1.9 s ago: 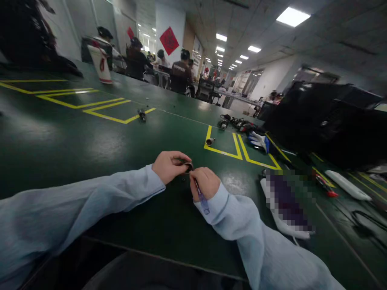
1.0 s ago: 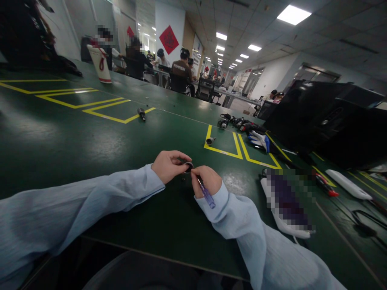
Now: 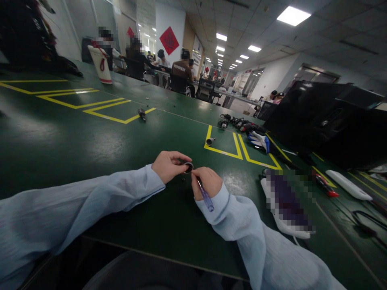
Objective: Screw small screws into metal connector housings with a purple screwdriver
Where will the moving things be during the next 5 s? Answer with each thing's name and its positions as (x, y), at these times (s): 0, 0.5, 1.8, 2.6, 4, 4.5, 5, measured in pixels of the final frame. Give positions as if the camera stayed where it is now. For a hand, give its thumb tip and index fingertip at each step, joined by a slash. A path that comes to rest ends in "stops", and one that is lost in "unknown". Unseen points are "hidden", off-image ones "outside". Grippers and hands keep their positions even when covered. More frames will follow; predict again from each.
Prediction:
purple screwdriver: (204, 196) (202, 196) (207, 178) (210, 190) (205, 193) (205, 196) (201, 193)
metal connector housing: (188, 167) (188, 167) (181, 155) (186, 162) (189, 168) (145, 125) (140, 120)
left hand: (191, 169)/(192, 162) (190, 169)/(191, 163) (182, 156)/(183, 149) (188, 164)/(187, 157) (190, 168)/(194, 163) (149, 126)/(147, 119) (153, 128)/(150, 115)
right hand: (195, 175)/(190, 177) (194, 175)/(189, 177) (190, 179)/(190, 181) (194, 174)/(191, 175) (193, 175)/(188, 177) (191, 180)/(187, 182) (187, 178)/(184, 179)

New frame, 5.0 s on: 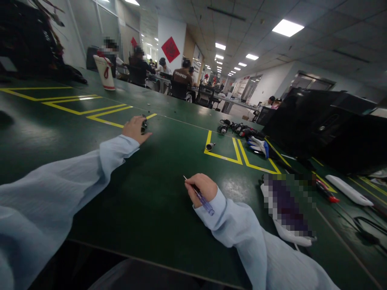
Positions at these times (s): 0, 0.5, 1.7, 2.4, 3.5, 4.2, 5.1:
purple screwdriver: (202, 199) (202, 201) (217, 191) (216, 181) (211, 177) (211, 178) (214, 180)
metal connector housing: (143, 127) (140, 129) (191, 171) stops
left hand: (155, 135)/(153, 122) (168, 147)/(171, 140) (199, 176)/(194, 174) stops
right hand: (188, 185)/(185, 186) (187, 187)/(183, 188) (203, 182)/(201, 185) (204, 173)/(204, 179) stops

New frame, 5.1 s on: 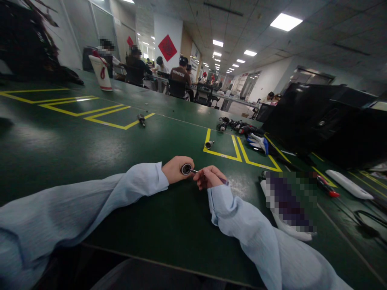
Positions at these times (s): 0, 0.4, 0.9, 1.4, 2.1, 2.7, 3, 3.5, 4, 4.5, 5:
purple screwdriver: (212, 177) (213, 179) (210, 187) (212, 179) (211, 179) (213, 182) (210, 178) (212, 180) stops
right hand: (203, 169)/(202, 175) (201, 171)/(200, 178) (197, 176)/(195, 183) (200, 171)/(199, 178) (201, 172)/(200, 178) (200, 172)/(198, 181) (202, 171)/(201, 178) (200, 173)/(200, 180) stops

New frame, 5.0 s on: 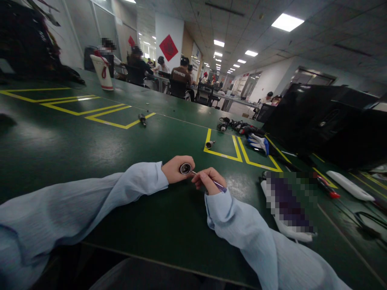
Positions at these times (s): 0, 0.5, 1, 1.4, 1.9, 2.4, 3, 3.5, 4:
left hand: (195, 175)/(190, 173) (194, 182)/(191, 181) (194, 178)/(192, 178) (193, 177)/(190, 175) (194, 180)/(192, 178) stops

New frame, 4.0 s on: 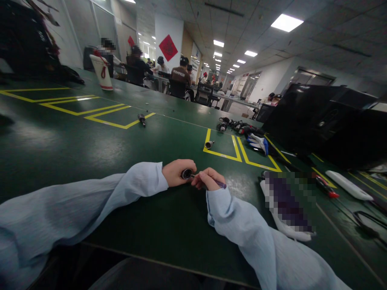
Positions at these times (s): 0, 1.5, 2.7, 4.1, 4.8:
purple screwdriver: (212, 181) (213, 180) (203, 186) (200, 175) (235, 152)
metal connector housing: (186, 174) (187, 172) (183, 161) (188, 168) (227, 148)
left hand: (192, 178)/(192, 177) (194, 179)/(191, 176) (196, 169)/(189, 164) (190, 176)/(199, 166) (157, 132)/(153, 128)
right hand: (200, 172)/(199, 180) (203, 171)/(202, 179) (190, 180)/(188, 182) (184, 176)/(191, 169) (228, 149)/(233, 150)

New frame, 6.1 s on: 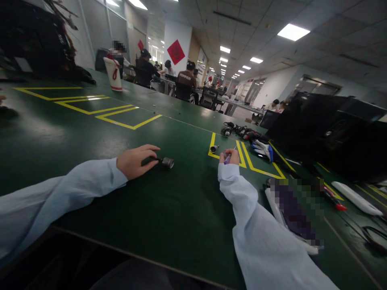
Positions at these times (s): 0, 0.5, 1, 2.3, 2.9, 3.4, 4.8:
purple screwdriver: (229, 157) (204, 178) (204, 172) (209, 176) (209, 175) (211, 176) (212, 177)
metal connector housing: (167, 163) (174, 174) (186, 164) (196, 166) stops
left hand: (158, 163)/(159, 160) (163, 178)/(182, 170) (186, 171)/(184, 163) (193, 168)/(191, 168) (194, 167)/(189, 167) (193, 169)/(191, 170) (193, 170)/(192, 170)
right hand: (221, 155)/(225, 154) (193, 172)/(193, 174) (209, 164)/(201, 168) (196, 169)/(196, 173) stops

